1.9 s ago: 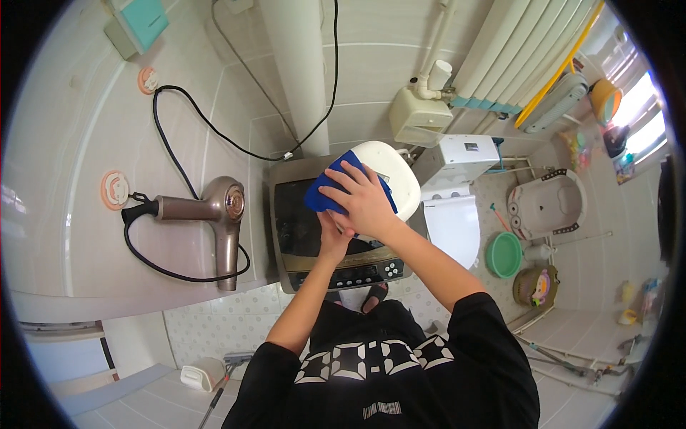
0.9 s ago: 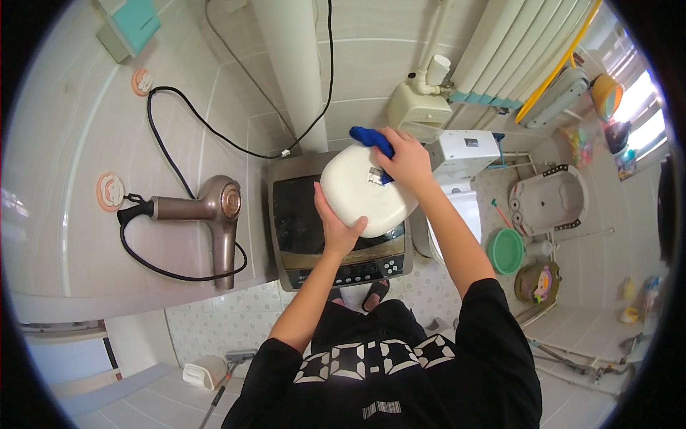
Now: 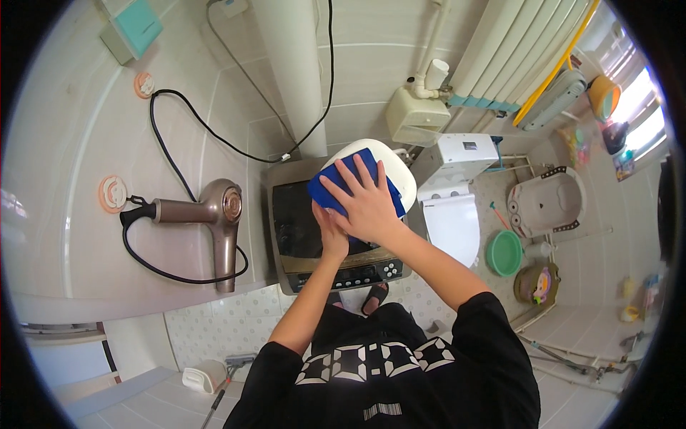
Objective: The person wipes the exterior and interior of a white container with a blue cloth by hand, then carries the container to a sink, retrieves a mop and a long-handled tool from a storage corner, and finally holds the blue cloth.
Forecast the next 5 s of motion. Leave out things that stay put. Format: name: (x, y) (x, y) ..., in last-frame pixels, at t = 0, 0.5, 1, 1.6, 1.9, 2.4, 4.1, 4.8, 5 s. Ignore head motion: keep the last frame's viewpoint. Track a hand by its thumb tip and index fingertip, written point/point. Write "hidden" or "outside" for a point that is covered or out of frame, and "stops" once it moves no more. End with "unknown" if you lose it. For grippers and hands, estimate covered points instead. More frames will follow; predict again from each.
white plastic waste bin: (371, 188) (373, 188) (386, 214) (413, 245) (420, 252) (421, 269) (368, 202) (315, 228) (312, 231)
blue cloth: (352, 184) (357, 164) (378, 197) (425, 235) (438, 246) (464, 269) (389, 250) (344, 270) (348, 267)
left hand: (333, 209)/(317, 190) (338, 206)/(316, 188) (326, 210)/(322, 203) (361, 229)/(348, 223) (366, 231)/(364, 235) (377, 235)/(385, 243) (368, 254)/(342, 254) (288, 265)/(267, 231) (283, 269)/(263, 236)
right hand: (333, 211)/(325, 178) (338, 175)/(340, 146) (365, 214)/(366, 183) (414, 255)/(416, 224) (426, 265)/(430, 234) (464, 276)/(471, 255) (381, 263)/(377, 248) (348, 290)/(332, 274) (345, 267)/(341, 251)

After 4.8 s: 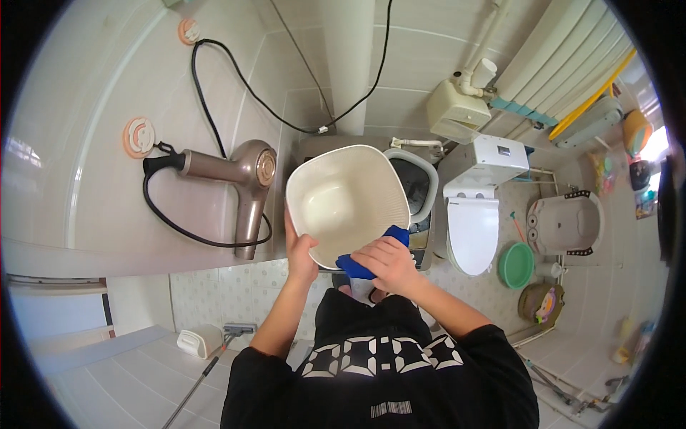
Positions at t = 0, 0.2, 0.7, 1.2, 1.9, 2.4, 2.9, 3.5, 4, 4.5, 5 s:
white plastic waste bin: (347, 206) (342, 208) (348, 215) (344, 217) (348, 219) (353, 219) (349, 223) (354, 222) (358, 221) (350, 221) (351, 225)
blue cloth: (370, 253) (377, 250) (338, 193) (337, 211) (348, 243) (342, 207) (339, 240) (331, 223) (349, 197) (348, 207) (352, 242)
right hand: (370, 274)/(358, 255) (373, 249)/(372, 233) (319, 213)/(320, 199) (340, 213)/(328, 208) (345, 240)/(333, 240) (346, 215)/(334, 199) (337, 237)/(331, 230) (330, 216)/(331, 203) (347, 205)/(336, 196) (359, 208)/(353, 199) (355, 239)/(347, 230)

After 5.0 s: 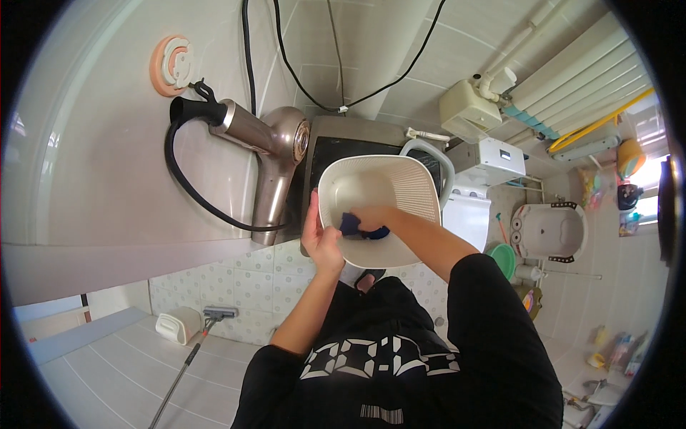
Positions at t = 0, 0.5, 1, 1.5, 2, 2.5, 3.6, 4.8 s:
blue cloth: (360, 227) (343, 221) (344, 206) (344, 201) (339, 210) (352, 216) (340, 203) (352, 186)
left hand: (336, 228)/(318, 189) (342, 215)/(323, 183) (336, 211)/(325, 185) (335, 213)/(326, 188) (331, 222)/(315, 196) (335, 206)/(316, 178) (332, 201)/(335, 182) (322, 204)/(327, 181)
right hand: (365, 225)/(355, 214) (336, 210)/(336, 206) (341, 194)/(338, 193) (340, 191)/(344, 190) (334, 202)/(333, 195) (349, 204)/(345, 200) (342, 193)/(342, 193) (359, 178)/(355, 174)

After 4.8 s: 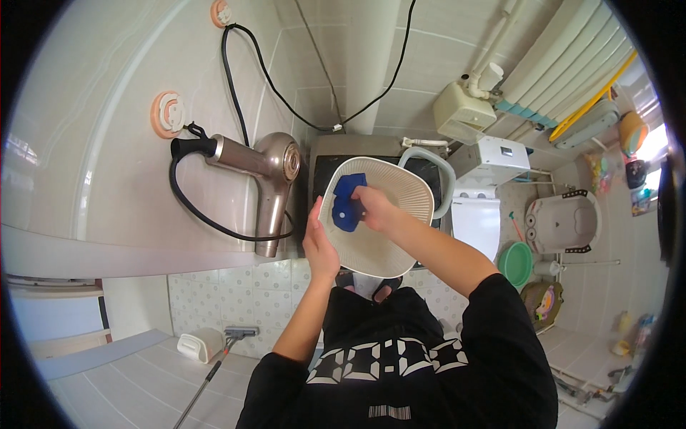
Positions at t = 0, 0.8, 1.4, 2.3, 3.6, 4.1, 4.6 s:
white plastic waste bin: (376, 217) (377, 226) (381, 226) (388, 230) (377, 218) stops
blue cloth: (347, 202) (383, 197) (349, 203) (381, 251) (424, 248) (425, 243) (352, 220)
left hand: (313, 220)/(318, 199) (335, 217)/(324, 186) (335, 205)/(337, 180) (337, 207)/(341, 185) (356, 176)/(338, 154) (328, 221)/(316, 208) (317, 214)/(315, 198)
right hand: (352, 194)/(349, 190) (390, 191)/(379, 179) (362, 207)/(356, 199) (382, 249)/(369, 246) (428, 249)/(424, 234) (429, 241)/(424, 225) (364, 225)/(362, 222)

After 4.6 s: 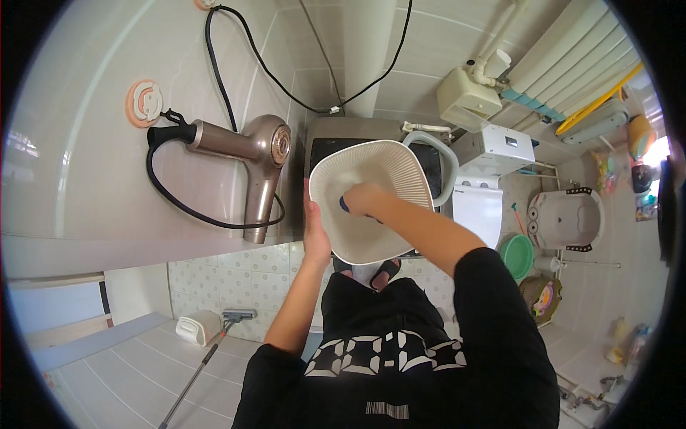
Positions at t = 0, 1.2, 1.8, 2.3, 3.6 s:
white plastic waste bin: (371, 201) (376, 198) (373, 198) (372, 193) (363, 188)
blue cloth: (347, 205) (361, 232) (366, 220) (424, 204) (361, 169)
left hand: (309, 199)/(309, 182) (313, 200)/(315, 179) (315, 192)/(316, 174) (319, 174)/(315, 167) (327, 223)/(302, 193)
right hand: (360, 211)/(358, 208) (354, 227)/(356, 225) (386, 208)/(366, 201) (451, 203)/(431, 175) (359, 177)/(352, 166)

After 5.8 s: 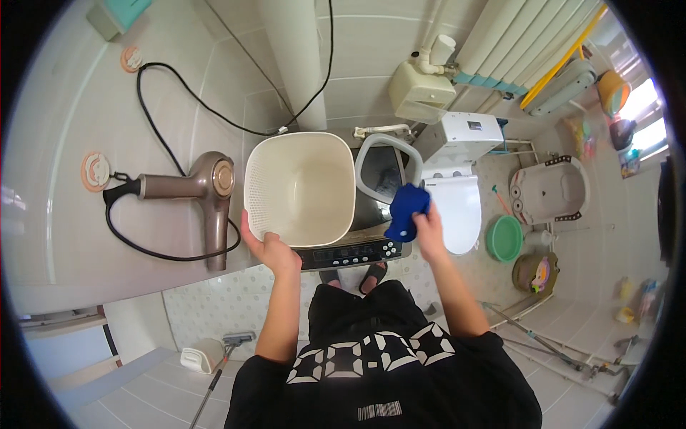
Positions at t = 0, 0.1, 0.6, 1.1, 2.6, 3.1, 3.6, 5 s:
white plastic waste bin: (300, 189) (305, 188) (303, 188) (308, 187) (319, 184) (316, 181) (316, 181) (314, 272)
blue cloth: (406, 211) (387, 220) (370, 227) (371, 231) (371, 231) (371, 231) (371, 231) hidden
gray bin rim ring: (388, 168) (388, 168) (388, 168) (392, 169) (315, 184) (312, 180) (313, 181) (315, 288)
left hand: (275, 232)/(247, 210) (277, 229)/(250, 205) (279, 228)/(250, 204) (283, 227)/(257, 204) (275, 214)/(259, 196) (273, 209)/(257, 190) (285, 169)/(265, 141) (301, 310)/(267, 295)
right hand: (410, 216)/(403, 196) (395, 230)/(393, 213) (385, 223)/(388, 205) (411, 187)/(413, 191) (371, 194)/(379, 172) (367, 192)/(377, 166) (347, 160)/(362, 126) (351, 245)/(337, 210)

